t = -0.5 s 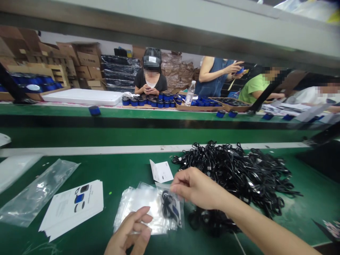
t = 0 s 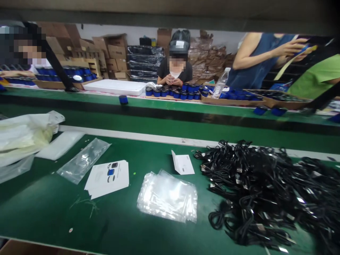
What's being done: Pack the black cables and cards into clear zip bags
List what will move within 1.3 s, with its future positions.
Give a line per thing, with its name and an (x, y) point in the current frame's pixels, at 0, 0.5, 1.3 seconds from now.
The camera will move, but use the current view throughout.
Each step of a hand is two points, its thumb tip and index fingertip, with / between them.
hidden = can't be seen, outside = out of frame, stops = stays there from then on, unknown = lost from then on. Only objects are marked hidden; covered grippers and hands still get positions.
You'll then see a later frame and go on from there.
stack of clear zip bags: (168, 196) (168, 197) (165, 187)

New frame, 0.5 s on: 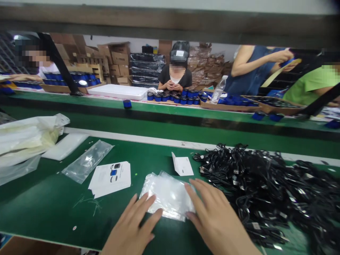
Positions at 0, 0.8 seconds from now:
stack of clear zip bags: (168, 196) (165, 186)
left hand: (150, 221)/(166, 210) (162, 198)/(169, 195)
right hand: (188, 210)/(180, 195) (177, 206)/(176, 188)

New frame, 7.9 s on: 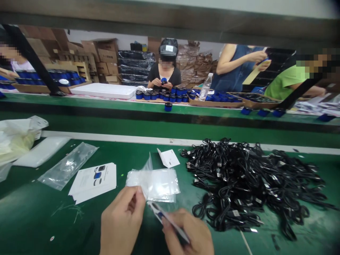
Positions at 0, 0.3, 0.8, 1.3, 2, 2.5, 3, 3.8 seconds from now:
clear zip bag: (146, 181) (157, 185) (151, 206) (151, 205) (150, 205) (150, 196) (153, 198) (165, 230)
folded white card: (169, 221) (171, 219) (154, 208) (149, 202) (149, 205) (148, 194) (149, 193) (159, 226)
coiled black cable: (204, 206) (204, 206) (204, 206) (200, 205) (192, 203) (172, 212) (164, 212) (157, 229)
left hand: (141, 192)/(142, 200) (152, 204)/(155, 210) unknown
right hand: (166, 219)/(161, 230) (171, 216)/(170, 228) (168, 221)/(169, 227) (210, 198)/(205, 201) (197, 210)/(190, 202) (186, 223)/(175, 215) (177, 226)/(162, 215) (174, 224)/(170, 226)

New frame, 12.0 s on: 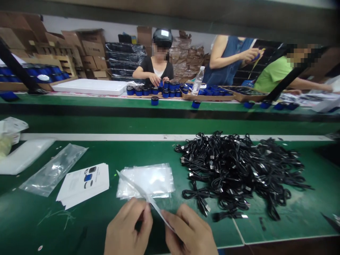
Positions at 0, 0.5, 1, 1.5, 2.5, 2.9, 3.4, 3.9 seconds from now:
clear zip bag: (137, 193) (153, 202) (147, 199) (150, 194) (158, 203) (164, 242) (153, 228) (153, 232)
folded white card: (155, 208) (151, 199) (144, 196) (147, 192) (153, 196) (163, 244) (152, 231) (152, 233)
coiled black cable: (194, 193) (194, 193) (202, 191) (161, 208) (161, 210) (162, 246) (153, 232) (155, 236)
right hand: (172, 221)/(159, 213) (166, 212)/(165, 217) (201, 180)/(198, 176) (168, 203)/(159, 204) (171, 204)/(173, 213) (167, 219)/(159, 226) (170, 217)/(169, 224) (168, 216)/(168, 227)

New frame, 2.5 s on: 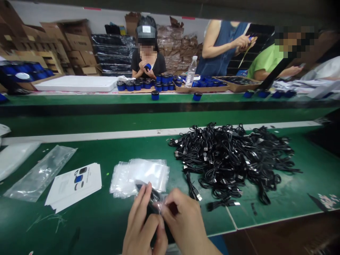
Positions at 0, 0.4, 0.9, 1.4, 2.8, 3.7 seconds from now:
clear zip bag: (151, 200) (157, 238) (145, 225) (146, 229) outside hidden
folded white card: (147, 193) (156, 240) (144, 228) (144, 230) outside hidden
coiled black cable: (155, 205) (156, 241) (146, 229) (148, 233) outside hidden
left hand: (156, 222)/(161, 232) (153, 219)/(153, 208) (138, 208)/(135, 208) (137, 206)/(137, 213) (97, 254)/outside unknown
right hand: (164, 199)/(166, 208) (160, 215)/(151, 222) (163, 212)/(162, 219) (161, 212)/(161, 223) (117, 240)/(116, 251) (72, 200)/(71, 175)

